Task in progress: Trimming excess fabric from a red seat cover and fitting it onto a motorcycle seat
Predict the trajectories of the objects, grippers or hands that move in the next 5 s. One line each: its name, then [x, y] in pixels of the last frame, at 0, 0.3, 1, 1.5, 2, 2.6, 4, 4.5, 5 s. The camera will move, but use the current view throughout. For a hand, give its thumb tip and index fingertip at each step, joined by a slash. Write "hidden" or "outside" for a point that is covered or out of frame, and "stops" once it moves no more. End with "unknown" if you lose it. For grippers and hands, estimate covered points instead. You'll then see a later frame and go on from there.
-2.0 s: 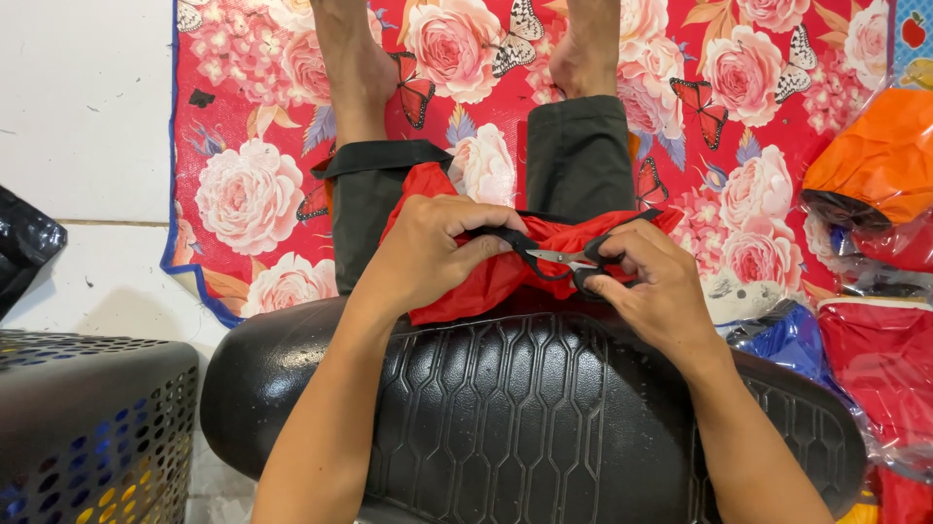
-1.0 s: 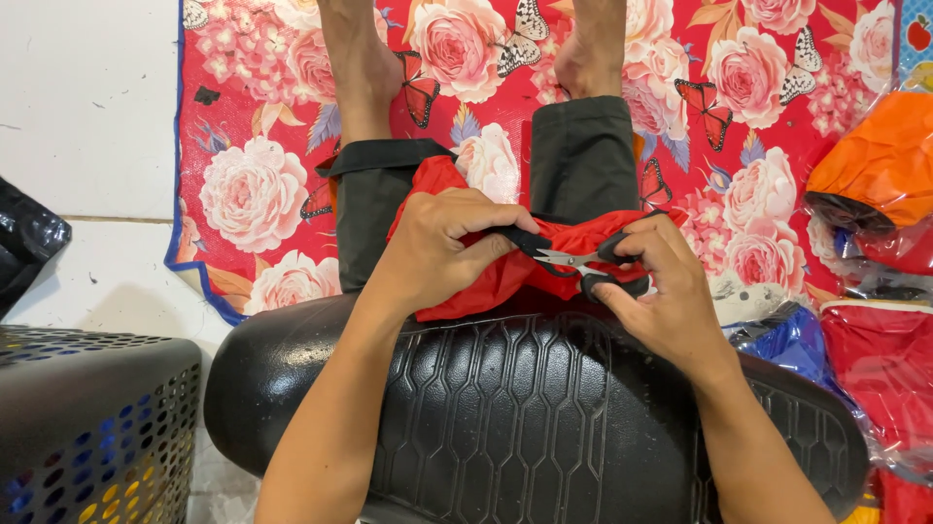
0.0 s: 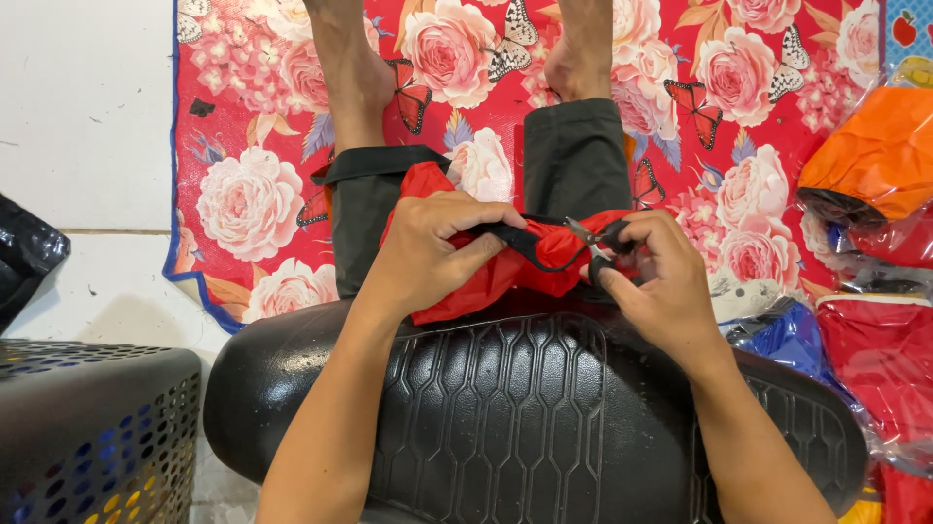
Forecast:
red seat cover with black trim: [510, 266] [507, 263] [509, 264] [509, 269] [511, 268] [511, 275] [505, 260] [517, 251] [528, 254]
black-handled scissors: [595, 245] [591, 249] [572, 252] [574, 258] [565, 259] [571, 262] [567, 260] [568, 258] [600, 236]
left hand: [501, 238]/[515, 223] [499, 232]/[515, 220] [500, 231]/[512, 221] [494, 235]/[510, 223] [494, 239]/[510, 226] [501, 242]/[516, 230] [507, 229]/[500, 232] [512, 206]/[506, 238] [515, 215]/[504, 239]
right hand: [590, 262]/[615, 249] [601, 263]/[617, 239] [578, 263]/[605, 241] [577, 262]/[601, 246] [573, 275]/[598, 251] [573, 274]/[600, 256] [580, 282]/[605, 252] [581, 294]/[601, 262] [600, 279]/[622, 245]

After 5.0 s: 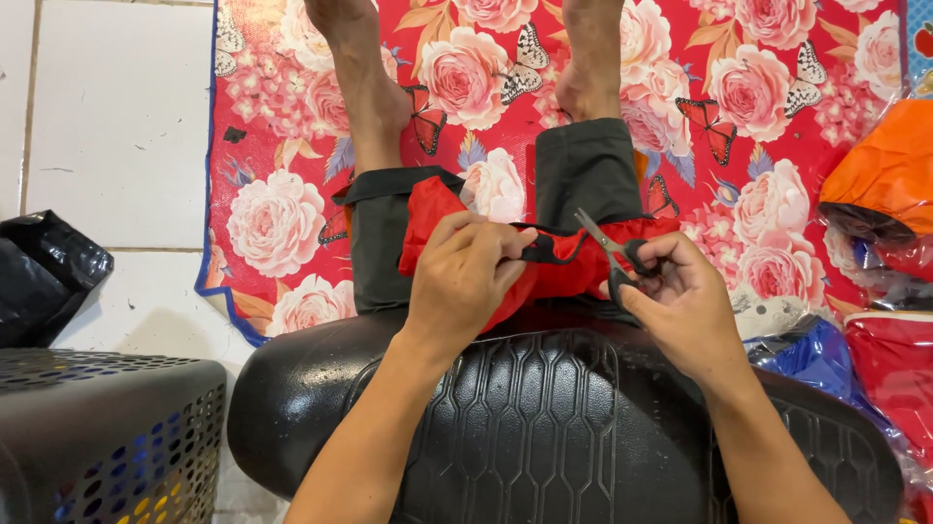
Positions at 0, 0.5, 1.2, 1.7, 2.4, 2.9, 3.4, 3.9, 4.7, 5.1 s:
red seat cover with black trim: [535, 266] [528, 261] [539, 252] [546, 250] [531, 264] [529, 267] [524, 265] [530, 264] [529, 262] [525, 277]
black-handled scissors: [612, 249] [583, 273] [581, 277] [579, 272] [574, 268] [570, 267] [567, 271] [571, 271] [580, 258] [623, 223]
left hand: [523, 229]/[512, 252] [512, 223]/[501, 253] [535, 231]/[523, 245] [538, 244]/[529, 259] [524, 227]/[508, 257] [522, 232]/[503, 258] [520, 222]/[506, 258] [526, 228]/[515, 255] [509, 226]/[509, 240] [479, 259]/[490, 232]
right hand: [613, 291]/[634, 257] [596, 310]/[621, 272] [596, 319]/[615, 276] [591, 319]/[609, 282] [585, 304]/[608, 279] [579, 307]/[599, 277] [581, 312]/[598, 279] [579, 310]/[602, 279] [587, 291]/[609, 271] [627, 270]/[635, 255]

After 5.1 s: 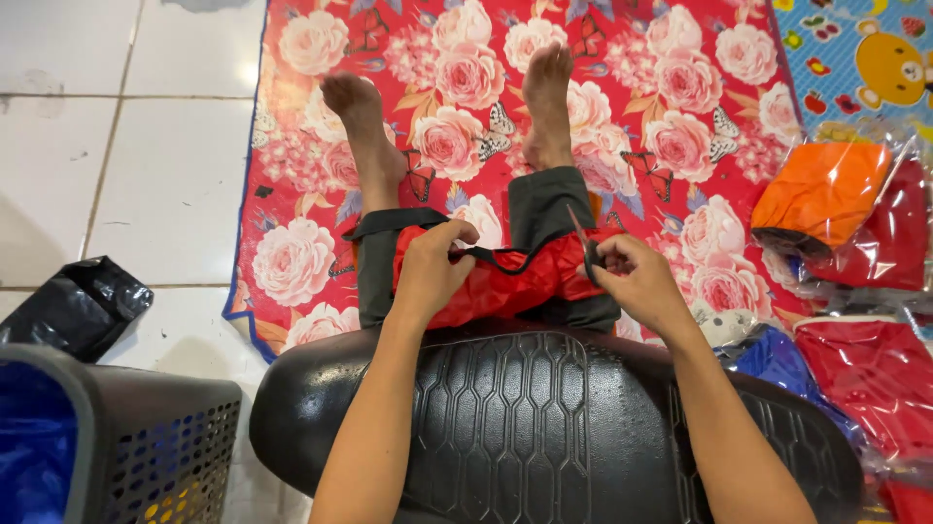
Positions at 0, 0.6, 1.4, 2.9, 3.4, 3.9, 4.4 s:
red seat cover with black trim: [503, 279] [509, 262] [517, 289] [506, 275] [499, 264] [504, 262] [483, 272]
black-handled scissors: [588, 245] [512, 418] [502, 445] [502, 445] [501, 445] [501, 463] [577, 280]
left hand: [466, 263]/[475, 240] [458, 235]/[461, 232] [516, 287]/[521, 275] [494, 256]/[505, 250] [494, 246]/[485, 234] [483, 234]/[478, 235] [472, 231]/[474, 260]
right hand: [589, 280]/[595, 268] [550, 446]/[543, 413] [553, 279]/[546, 273] [505, 430]/[496, 400] [531, 452]/[519, 429] [521, 468]/[520, 457] [570, 302]/[587, 279]

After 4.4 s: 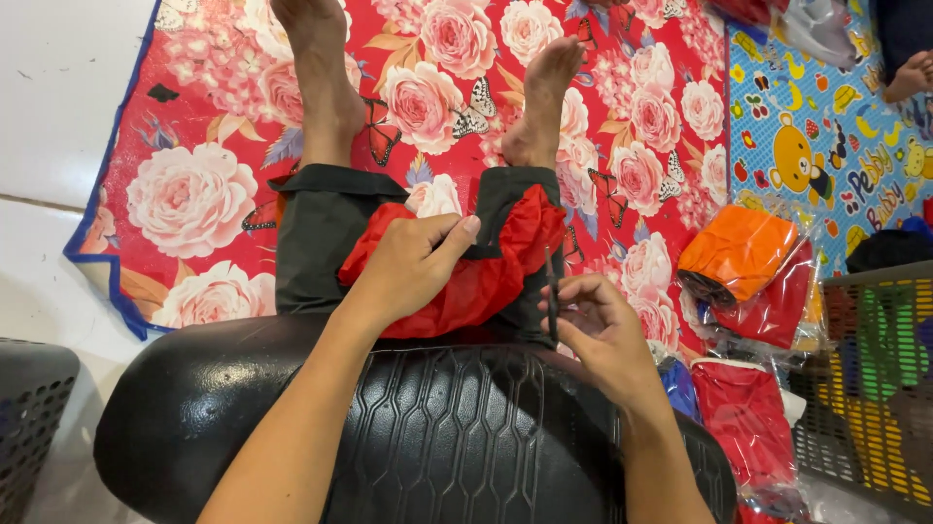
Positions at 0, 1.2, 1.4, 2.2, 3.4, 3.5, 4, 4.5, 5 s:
red seat cover with black trim: [474, 278] [473, 277] [473, 277] [469, 275] [489, 271] [492, 272] [491, 280] stops
black-handled scissors: [551, 295] [526, 288] [527, 287] [528, 286] [556, 264] [556, 264] [556, 270] [559, 273] [593, 268]
left hand: [469, 228]/[462, 261] [482, 266]/[476, 250] [483, 268]/[476, 253] [481, 288]/[480, 270] [503, 244]/[517, 229] [506, 250]/[520, 233] [507, 258]/[519, 240] [505, 260]/[521, 243] [512, 265]/[521, 242]
right hand: [544, 318]/[563, 296] [518, 323]/[545, 286] [524, 320]/[545, 286] [532, 304]/[541, 288] [541, 302]/[576, 268] [547, 300]/[572, 270] [555, 295]/[571, 270] [564, 290]/[574, 275] [575, 284]/[608, 268]

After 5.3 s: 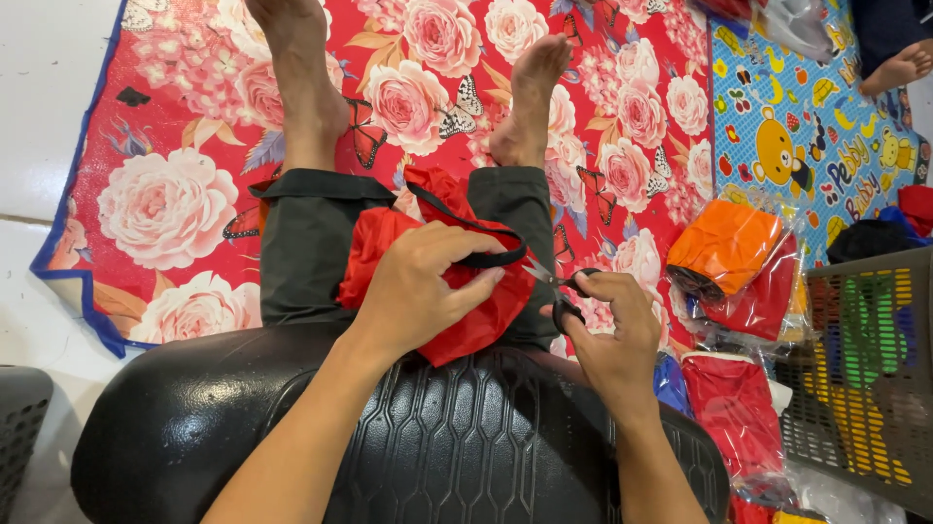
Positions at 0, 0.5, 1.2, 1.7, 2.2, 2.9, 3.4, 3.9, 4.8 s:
red seat cover with black trim: [478, 298] [458, 284] [455, 286] [457, 287] [454, 283] [458, 294] [475, 291] [475, 298] [457, 283]
black-handled scissors: [558, 284] [545, 286] [542, 285] [540, 280] [533, 285] [577, 356] [425, 459] [454, 479] [451, 475]
left hand: [496, 275]/[502, 252] [487, 271]/[499, 257] [484, 280]/[495, 261] [480, 277]/[492, 258] [480, 280]/[490, 261] [480, 263]/[480, 250] [477, 271]/[499, 250] [488, 281]/[497, 261] [515, 321]/[527, 304]
right hand: [549, 304]/[581, 283] [547, 301]/[567, 285] [549, 294]/[557, 285] [545, 294]/[556, 281] [540, 297]/[549, 281] [564, 366]/[571, 334] [446, 455]/[449, 452] [482, 473]/[489, 468] [522, 316]/[536, 288]

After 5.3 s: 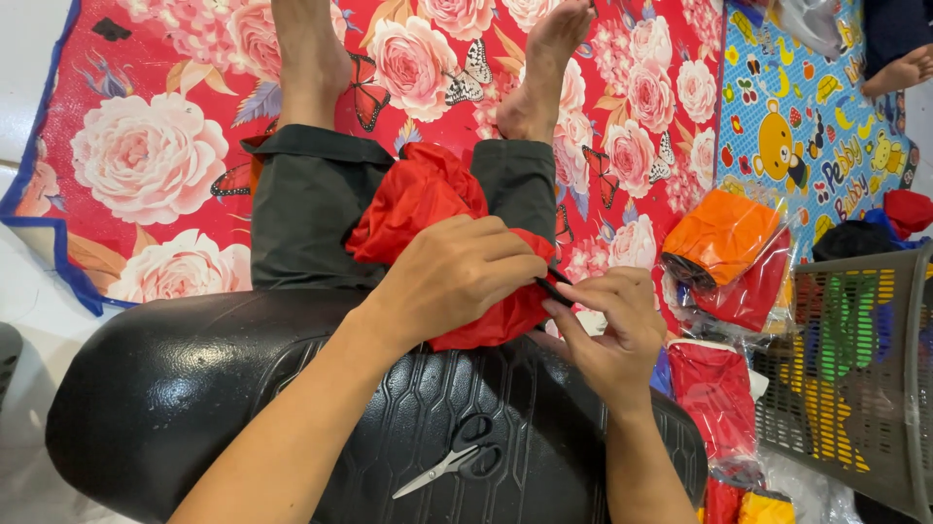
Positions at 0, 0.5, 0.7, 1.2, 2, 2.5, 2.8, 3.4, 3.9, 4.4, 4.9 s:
red seat cover with black trim: [452, 240] [469, 236] [468, 237] [486, 261] [465, 260] [460, 255] [464, 252] [463, 252] [457, 252] stops
black-handled scissors: [453, 461] [453, 461] [453, 461] [453, 461] [449, 465] [447, 465] [447, 464] [455, 435] [553, 354] [578, 277] [566, 280]
left hand: [538, 264]/[540, 266] [544, 270]/[559, 282] [550, 279]/[551, 290] [555, 321]/[569, 277] [550, 318]/[543, 276] [529, 294]/[540, 228] [530, 283]/[536, 236] [518, 276]/[532, 238] [517, 275]/[525, 246] [516, 272]/[522, 251] [517, 277]/[524, 258]
right hand: [544, 297]/[561, 283] [591, 287]/[593, 312] [596, 282]/[601, 304] [578, 276]/[594, 294] [488, 498]/[467, 466] [482, 474]/[467, 445] [479, 467]/[455, 445] [489, 444]/[482, 429] [568, 370]/[605, 371] [568, 309]/[604, 266] [562, 307]/[594, 274]

